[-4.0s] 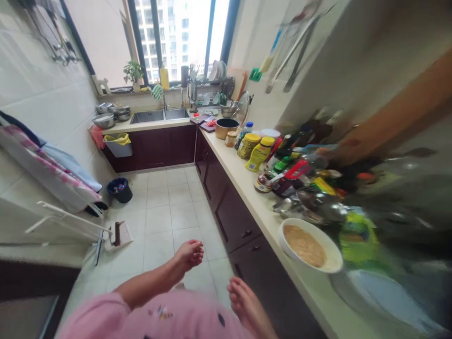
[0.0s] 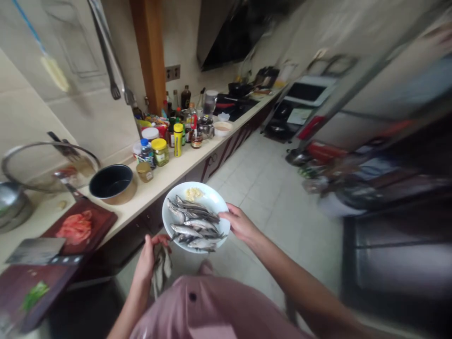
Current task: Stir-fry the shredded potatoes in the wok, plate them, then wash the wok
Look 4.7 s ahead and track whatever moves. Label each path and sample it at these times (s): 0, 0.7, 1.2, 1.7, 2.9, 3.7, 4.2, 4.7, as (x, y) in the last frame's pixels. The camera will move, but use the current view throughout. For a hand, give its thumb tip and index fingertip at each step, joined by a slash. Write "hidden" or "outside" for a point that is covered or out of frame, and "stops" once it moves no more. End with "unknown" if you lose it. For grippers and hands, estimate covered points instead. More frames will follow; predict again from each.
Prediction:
pale blue plate of small fish: (196, 217) (292, 181) (309, 129) (291, 118) (250, 120) (255, 119) (253, 118) (251, 117)
grey-beige dishcloth: hidden (266, 197) (306, 148) (307, 142) (260, 97) hidden hidden (240, 107)
right hand: (219, 215)/(216, 209) (312, 181)/(305, 181) (315, 155)/(298, 152) (317, 139)/(310, 142) (261, 98)/(258, 98) unknown

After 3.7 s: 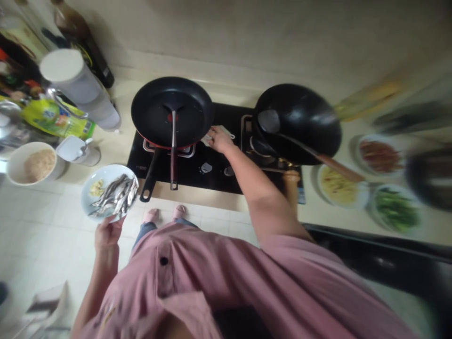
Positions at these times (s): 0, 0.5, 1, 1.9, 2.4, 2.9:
pale blue plate of small fish: (110, 193) (108, 188) (106, 183) (106, 178) (107, 177) (104, 182)
grey-beige dishcloth: hidden hidden (210, 145) (188, 173) (208, 157) (226, 142)

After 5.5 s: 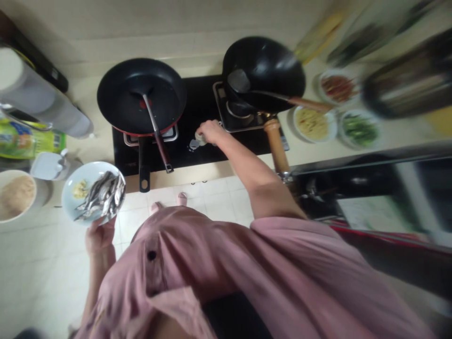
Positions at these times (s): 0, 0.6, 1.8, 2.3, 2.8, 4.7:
pale blue plate of small fish: (93, 193) hidden (96, 188) (102, 188) (104, 188) (94, 213)
grey-beige dishcloth: (201, 137) (204, 140) (199, 161) (250, 132) (229, 140) (140, 165)
right hand: (204, 136)/(199, 138) (204, 140)/(202, 145) (199, 168)/(194, 162) (247, 140)/(250, 132) (234, 150)/(230, 141) (144, 168)/(136, 160)

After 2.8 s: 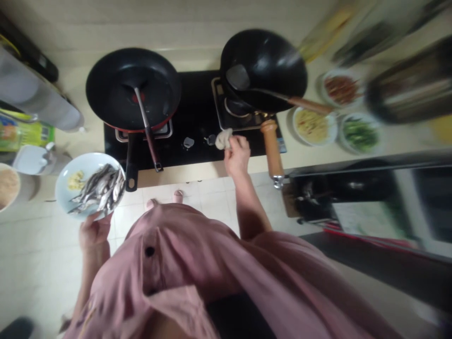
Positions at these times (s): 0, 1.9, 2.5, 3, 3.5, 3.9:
pale blue plate of small fish: (90, 186) (73, 212) (73, 215) (91, 189) (89, 180) (93, 170)
grey-beige dishcloth: (224, 139) (132, 162) (107, 150) (137, 154) (166, 158) (192, 168)
left hand: (102, 210)/(86, 194) (91, 233)/(87, 226) (84, 238)/(82, 234) (102, 209)/(100, 197) (103, 199)/(99, 188) (103, 190)/(99, 186)
right hand: (228, 150)/(224, 140) (136, 165)/(128, 156) (112, 149)/(105, 145) (167, 165)/(161, 155) (170, 162)/(167, 154) (196, 168)/(191, 158)

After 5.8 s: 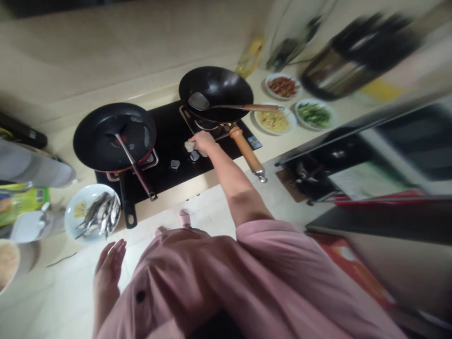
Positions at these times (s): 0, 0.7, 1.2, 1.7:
grey-beige dishcloth: (190, 146) (222, 152) (178, 146) hidden
left hand: (127, 257)/(124, 247) (130, 250)/(126, 244) (126, 247)/(124, 245) (120, 252)/(119, 250)
right hand: (195, 147)/(189, 143) (214, 156)/(216, 152) (183, 147)/(177, 141) unknown

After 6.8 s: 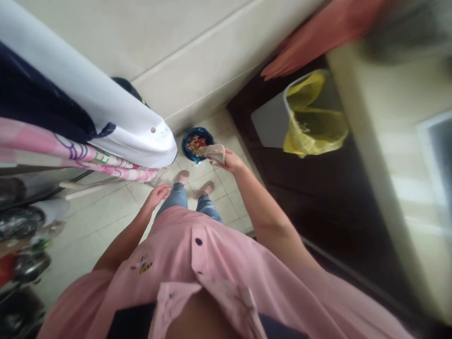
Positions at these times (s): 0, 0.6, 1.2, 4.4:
grey-beige dishcloth: hidden (236, 178) (223, 271) hidden
left hand: (167, 189)/(168, 188) (240, 154)/(246, 155) (221, 274)/(242, 264) (160, 266)/(157, 273)

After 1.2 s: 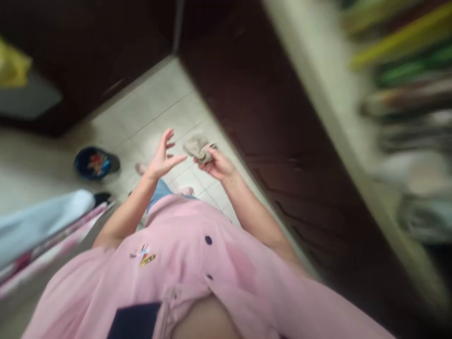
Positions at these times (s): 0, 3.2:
left hand: (187, 156)/(176, 129) (172, 238)/(172, 247)
right hand: (201, 145)/(199, 147) (325, 219)/(312, 209)

